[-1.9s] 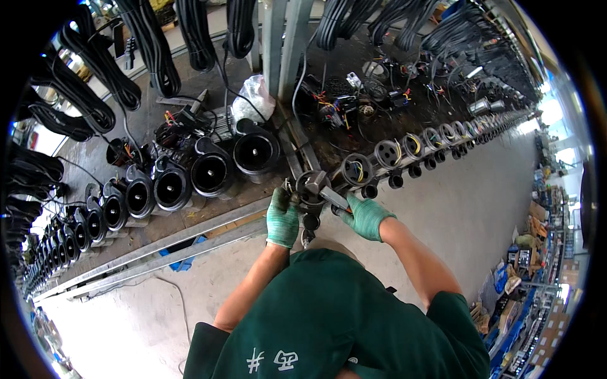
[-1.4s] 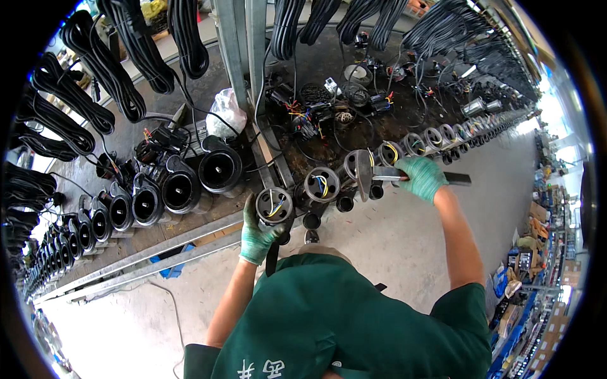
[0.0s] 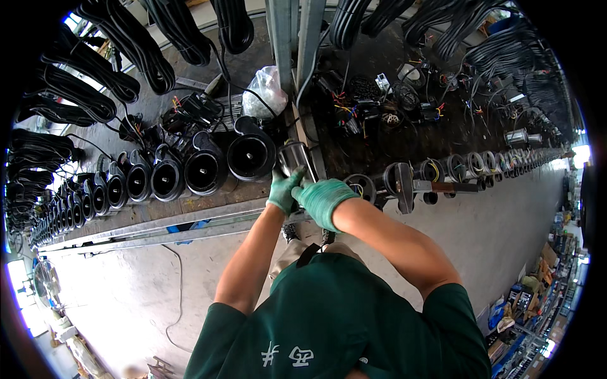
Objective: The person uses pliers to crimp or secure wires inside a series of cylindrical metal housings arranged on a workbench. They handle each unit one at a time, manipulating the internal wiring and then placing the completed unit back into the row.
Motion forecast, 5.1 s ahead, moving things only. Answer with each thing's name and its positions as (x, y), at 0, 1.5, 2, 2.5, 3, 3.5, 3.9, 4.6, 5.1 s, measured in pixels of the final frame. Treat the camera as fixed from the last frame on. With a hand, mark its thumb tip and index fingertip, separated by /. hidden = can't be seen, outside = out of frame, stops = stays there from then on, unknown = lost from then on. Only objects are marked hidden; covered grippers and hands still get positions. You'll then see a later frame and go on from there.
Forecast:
hammer: (424, 187) (424, 187) (424, 187) (419, 185) (412, 201) (391, 203) (386, 200) (379, 203) (398, 202)
steel pump housing with black base: (297, 164) (296, 146) (301, 145) stops
left hand: (302, 168)/(288, 159) (299, 153)/(305, 153) (307, 183)/(296, 169) (350, 211)/(357, 194) (337, 205)/(331, 200) (336, 197)/(336, 188) (337, 199)/(337, 189) (339, 199)/(341, 192) (333, 200)/(333, 191)
right hand: (312, 206)/(303, 196) (313, 151)/(305, 123) (429, 182)/(420, 165) (428, 192)/(426, 178) (413, 216)/(418, 205) (394, 222)/(401, 212) (387, 219)/(395, 210) (384, 220)/(393, 209) (408, 216)/(415, 205)

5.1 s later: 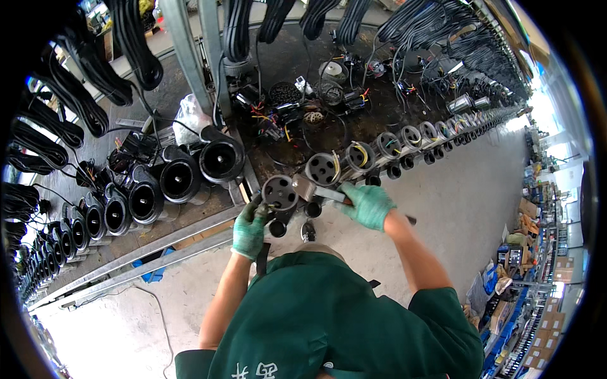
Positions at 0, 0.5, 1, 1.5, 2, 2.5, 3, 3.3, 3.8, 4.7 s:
hammer: (329, 194) (377, 158) (382, 153) (382, 153) (382, 153) (382, 153) (382, 153) (382, 153) (378, 161) (355, 164)
steel pump housing with black base: (279, 194) (272, 201) (264, 162) (260, 153) (267, 176) (264, 161) (263, 141) stops
left hand: (265, 206)/(265, 198) (288, 212)/(255, 196) (281, 178)/(253, 164) (272, 160)/(252, 153) (259, 184)/(263, 183) (276, 170)/(256, 162) (272, 153)/(268, 149) (273, 153)/(264, 147) (320, 184)/(302, 155) (336, 184)/(307, 158)
right hand: (342, 205)/(348, 193) (389, 162)/(383, 149) (304, 219)/(289, 213) (273, 202)/(269, 197) (275, 183)/(271, 170) (276, 156)/(266, 136) (296, 154)/(288, 131) (376, 151)/(365, 129) (397, 164)/(389, 149) (365, 181)/(369, 170)

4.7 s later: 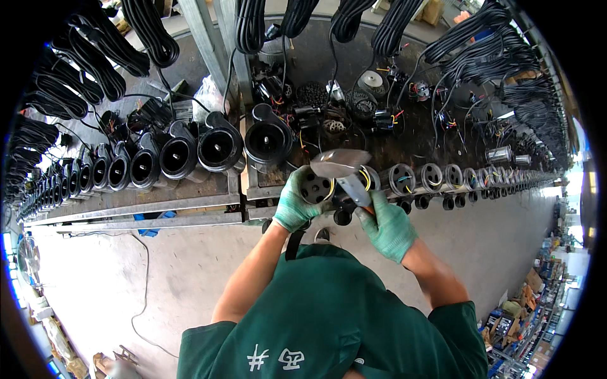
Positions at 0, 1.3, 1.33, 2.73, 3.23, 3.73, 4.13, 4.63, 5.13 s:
hammer: (355, 189) (346, 198) (346, 198) (426, 182) stops
steel pump housing with black base: (315, 187) (315, 187) (314, 187) (312, 151) (309, 152) (309, 185) (315, 163) (314, 142) (317, 143)
left hand: (332, 204)/(311, 167) (330, 205)/(312, 167) (329, 205)/(313, 166) (322, 166)/(304, 151) (316, 160)/(300, 151) (295, 183)/(315, 180) (317, 172)/(308, 157) (313, 148)/(312, 147) (311, 150)/(312, 154)
right hand: (358, 212)/(368, 201) (356, 217)/(363, 205) (356, 218)/(363, 206) (309, 209)/(304, 198) (316, 195)/(309, 185) (305, 164)/(299, 148) (323, 155)/(322, 133) (326, 160)/(321, 145) (422, 181)/(418, 159)

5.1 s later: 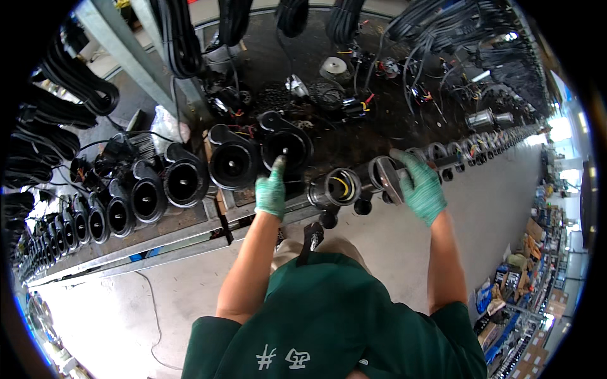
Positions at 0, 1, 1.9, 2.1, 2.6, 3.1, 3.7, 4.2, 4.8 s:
hammer: (402, 176) (386, 196) (367, 189) (375, 187) (365, 190) (433, 167) stops
steel pump housing with black base: (339, 188) (339, 188) (339, 188) (339, 188) (339, 188) (341, 190) (330, 152) (323, 143) (326, 142)
left hand: (280, 159)/(283, 162) (333, 201)/(331, 195) (331, 201)/(326, 185) (327, 200)/(321, 183) (329, 201)/(328, 192) (345, 208)/(309, 182) (337, 165)/(311, 148) (331, 153)/(308, 143) (322, 154)/(306, 151)
right hand: (404, 173)/(396, 151) (394, 215)/(397, 210) (372, 205)/(379, 197) (383, 207)/(387, 197) (375, 207)/(378, 195) (443, 173)/(439, 161) (342, 216)/(330, 206) (331, 198)/(323, 191) (321, 124)/(317, 105)

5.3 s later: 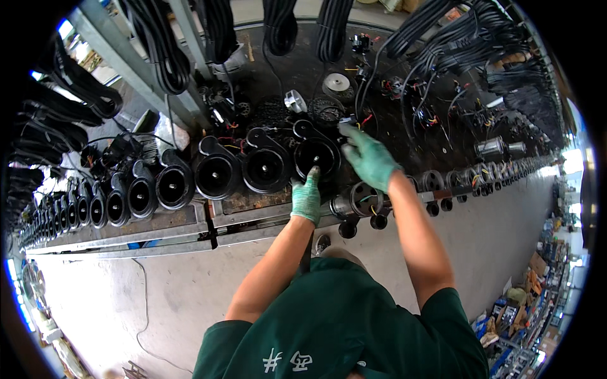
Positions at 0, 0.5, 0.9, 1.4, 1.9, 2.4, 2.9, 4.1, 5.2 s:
hammer: (427, 196) (423, 195) (417, 205) (402, 205) (394, 200) (399, 198) (395, 201) (452, 187) (459, 186)
steel pump housing with black base: (361, 200) (361, 200) (361, 200) (361, 200) (361, 200) (361, 200) (361, 200) (351, 201) (345, 163)
left hand: (318, 168)/(305, 160) (356, 216)/(360, 192) (364, 215)/(364, 198) (363, 222)/(364, 213) (358, 225)/(364, 213) (357, 222)/(365, 212) (359, 226)/(364, 214) (353, 223)/(330, 203) (347, 164)/(333, 160)
right hand: (346, 147)/(342, 125) (435, 202)/(428, 188) (421, 218)/(425, 209) (404, 221)/(410, 213) (398, 214)/(405, 202) (397, 214)/(404, 200) (394, 215)/(400, 200) (454, 193)/(451, 180) (365, 201)/(354, 191)

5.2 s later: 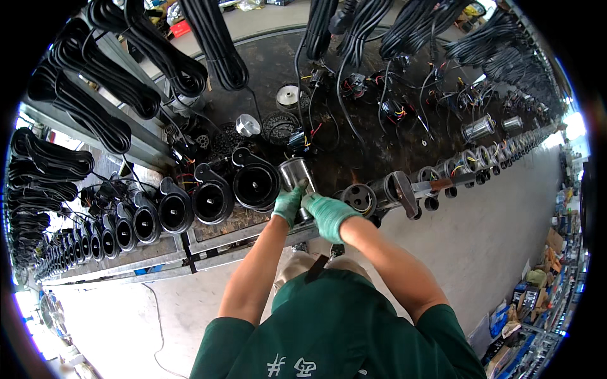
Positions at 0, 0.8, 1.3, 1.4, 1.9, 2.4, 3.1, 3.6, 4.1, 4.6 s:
hammer: (427, 187) (427, 187) (427, 187) (427, 187) (427, 187) (420, 187) (416, 205) (384, 212) stops
steel pump housing with black base: (298, 180) (311, 175) (304, 167) stops
left hand: (306, 180)/(296, 176) (315, 187)/(310, 176) (308, 177)/(317, 174) (306, 176)/(317, 171) (306, 178)/(298, 173) (356, 223)/(354, 200) (351, 215)/(350, 205) (334, 201)/(333, 190) (335, 201)/(334, 190) (333, 204)/(330, 196)
right hand: (321, 218)/(308, 209) (315, 164)/(320, 135) (308, 166)/(310, 142) (307, 166)/(308, 142) (396, 157)/(387, 142) (436, 194)/(426, 177) (418, 221)/(421, 214) (390, 230)/(394, 217) (394, 229)/(400, 217) (390, 231)/(397, 221)

